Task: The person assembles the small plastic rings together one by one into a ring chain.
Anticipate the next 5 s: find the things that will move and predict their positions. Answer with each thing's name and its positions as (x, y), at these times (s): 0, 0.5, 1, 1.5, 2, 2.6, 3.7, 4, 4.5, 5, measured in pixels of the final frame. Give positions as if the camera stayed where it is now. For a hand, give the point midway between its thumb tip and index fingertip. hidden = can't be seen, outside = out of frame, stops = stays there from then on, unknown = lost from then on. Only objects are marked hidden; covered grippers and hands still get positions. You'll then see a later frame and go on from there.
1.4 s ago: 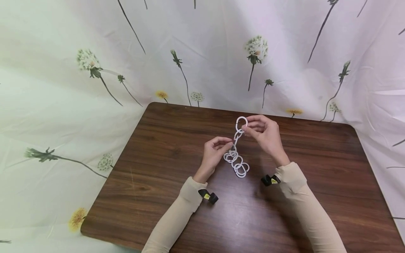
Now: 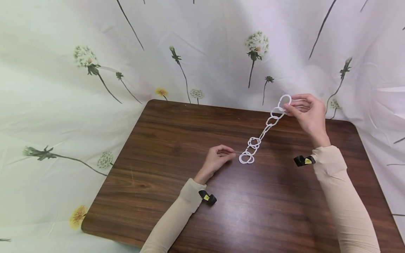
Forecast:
white plastic ring chain: (263, 133) (265, 141) (266, 141) (265, 142) (265, 142) (265, 142) (261, 143) stops
left hand: (226, 154) (233, 159) (235, 160) (236, 161) (235, 163) (235, 161) (218, 151) (212, 149) (202, 146) (197, 145)
right hand: (279, 102) (280, 112) (281, 116) (281, 118) (281, 119) (281, 119) (289, 122) (293, 123) (302, 126) (305, 129)

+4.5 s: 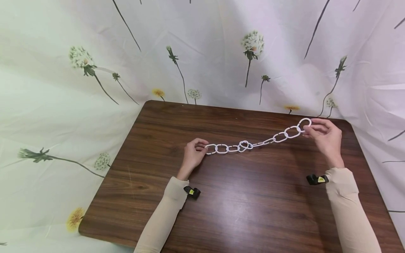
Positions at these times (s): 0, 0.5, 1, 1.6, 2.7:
right hand: (299, 124) (302, 128) (299, 135) (291, 144) (290, 145)

